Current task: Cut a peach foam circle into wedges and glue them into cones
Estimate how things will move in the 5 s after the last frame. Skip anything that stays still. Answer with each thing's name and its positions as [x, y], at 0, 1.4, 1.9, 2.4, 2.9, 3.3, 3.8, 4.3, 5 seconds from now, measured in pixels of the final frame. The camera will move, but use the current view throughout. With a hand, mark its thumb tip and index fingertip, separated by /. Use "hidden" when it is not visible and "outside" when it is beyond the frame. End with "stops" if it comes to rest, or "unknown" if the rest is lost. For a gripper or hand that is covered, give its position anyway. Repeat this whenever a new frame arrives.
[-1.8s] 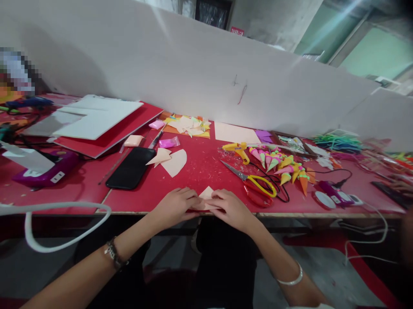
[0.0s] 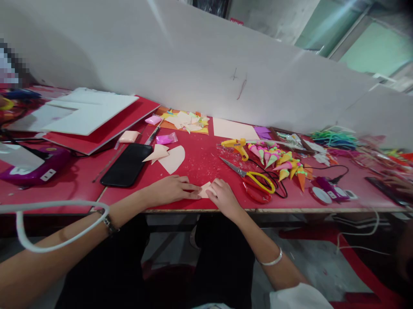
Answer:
peach foam wedge (cone): [205, 191] [204, 192] [205, 188] [202, 182] [205, 177] stops
yellow hot glue gun: [236, 145] [236, 145] [236, 145] [236, 145] [236, 145] [236, 144] [233, 160] [228, 172] [228, 171]
left hand: [187, 195]/[201, 200] [169, 201]/[189, 198] [171, 200]/[191, 198] [197, 190]/[205, 178] [202, 199]/[206, 186] [202, 198]/[208, 184] [200, 194]/[206, 182] stops
right hand: [207, 190]/[209, 193] [221, 202]/[208, 197] [224, 195]/[213, 185] [210, 186]/[203, 186] [236, 159]/[234, 156] [239, 152]/[241, 149] [234, 173]/[242, 159] [234, 180]/[235, 170] [236, 179]/[235, 170]

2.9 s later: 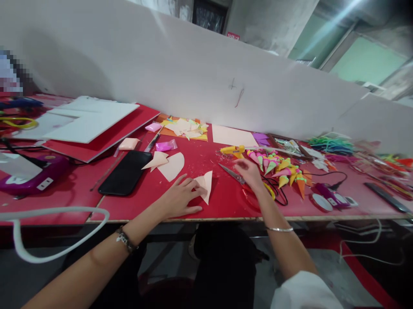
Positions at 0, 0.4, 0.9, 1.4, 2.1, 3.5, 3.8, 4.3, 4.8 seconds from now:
yellow hot glue gun: [234, 151] [235, 151] [233, 167] [227, 179] [228, 179] [224, 166] [224, 163] [228, 158] [235, 151]
left hand: [202, 208]/[205, 195] [201, 206]/[207, 193] [199, 202]/[205, 189] [199, 202]/[205, 190] [199, 202]/[205, 190] [199, 201]/[204, 189] [198, 201]/[205, 189] [199, 201]/[205, 189] [197, 192]/[199, 182]
right hand: [235, 166]/[233, 164] [238, 159]/[240, 156] [234, 180]/[241, 167] [234, 188]/[235, 178] [235, 187]/[235, 178] [233, 173]/[232, 164] [232, 171]/[233, 164] [233, 166]/[237, 158] [238, 159]/[239, 156]

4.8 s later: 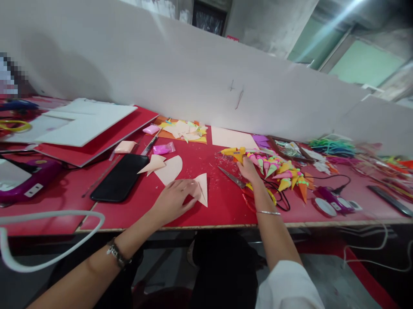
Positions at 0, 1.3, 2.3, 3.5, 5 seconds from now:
peach foam wedge (cone): [201, 187] [198, 159] [199, 163] [200, 155] [203, 157]
left hand: [195, 197]/[197, 186] [192, 162]/[185, 168] [195, 156]/[196, 161] [198, 155]/[195, 161] [195, 157]/[190, 165]
right hand: [238, 161]/[239, 159] [234, 159]/[226, 156] [200, 161]/[198, 161] [202, 158]/[199, 155] [209, 154]/[212, 164]

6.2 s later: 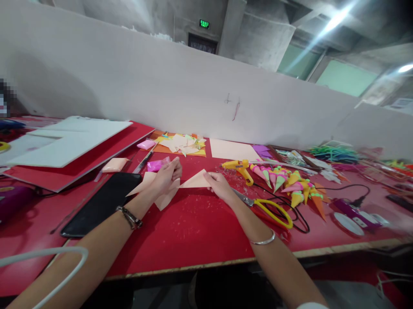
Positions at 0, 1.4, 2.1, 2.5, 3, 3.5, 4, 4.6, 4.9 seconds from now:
peach foam wedge (cone): [196, 180] [196, 181] [196, 182] [196, 183] [196, 183] [195, 186] [196, 182] [201, 176] [202, 174]
left hand: [180, 157]/[175, 170] [188, 166]/[178, 179] [180, 157]/[177, 171] [179, 157]/[176, 170] [187, 163]/[181, 173] [180, 160]/[178, 171] [199, 184]/[191, 187] [198, 179]/[189, 187] [198, 178]/[190, 184]
right hand: [204, 173]/[208, 185] [203, 174]/[209, 185] [203, 174]/[208, 184] [203, 174]/[208, 185] [203, 175]/[210, 185] [202, 177]/[211, 184] [203, 174]/[209, 182] [209, 169]/[215, 178] [210, 168]/[217, 178]

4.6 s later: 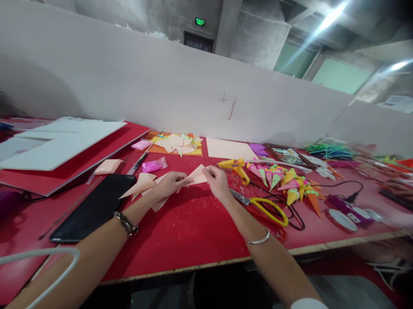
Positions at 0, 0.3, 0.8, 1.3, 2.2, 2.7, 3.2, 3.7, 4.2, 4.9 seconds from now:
peach foam wedge (cone): [196, 176] [197, 174] [194, 178] [189, 187] [191, 178] [182, 169] [174, 144] [179, 136] [184, 145] [188, 156]
scissors with yellow and red handles: [251, 203] [251, 203] [251, 203] [251, 203] [251, 204] [241, 187] [220, 170] [219, 175] [217, 178] [218, 182]
left hand: [193, 179]/[184, 188] [193, 178]/[185, 184] [176, 163]/[177, 158] [190, 176]/[194, 173] [194, 186]/[189, 186] [188, 175]/[182, 178] [180, 149]/[176, 155] [183, 138]/[180, 147] [190, 148]/[185, 158] [193, 159]/[185, 165]
right hand: [204, 169]/[210, 178] [205, 168]/[212, 178] [204, 170]/[211, 179] [197, 176]/[204, 184] [262, 215]/[256, 205] [243, 200]/[242, 192] [215, 179]/[215, 175] [214, 190]/[220, 182] [213, 191]/[219, 186] [214, 195]/[219, 191]

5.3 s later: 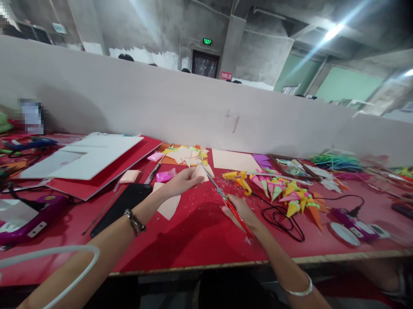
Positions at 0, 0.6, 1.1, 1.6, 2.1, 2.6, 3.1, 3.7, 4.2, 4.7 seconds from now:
peach foam wedge (cone): [199, 173] [190, 186] [183, 190] [171, 189] [175, 197] [176, 197] [152, 189] [158, 190] [161, 191] [162, 201]
peach foam wedge: [169, 205] [169, 205] [169, 205] [169, 205] [169, 205] [169, 205] [165, 203] [164, 206] [188, 233] [196, 236]
scissors with yellow and red handles: [225, 198] [223, 209] [218, 212] [238, 212] stops
small peach foam scrap: hidden [200, 182] [193, 186] [179, 177] [189, 191] [192, 159] hidden hidden hidden hidden
left hand: [204, 178]/[197, 182] [196, 185]/[199, 192] [193, 182]/[197, 191] [172, 177]/[178, 189] [183, 186]/[188, 199] [184, 188]/[186, 188] [150, 175]/[151, 172] [165, 189]/[162, 178] [168, 205]/[181, 193] [179, 274]/[190, 236]
right hand: [221, 208]/[229, 209] [217, 219]/[226, 219] [214, 221]/[224, 222] [238, 221]/[244, 218] [195, 193]/[195, 187] [191, 160]/[190, 159] [172, 189]/[177, 182] [167, 231]/[169, 212] [192, 277]/[193, 237] [190, 278]/[191, 257]

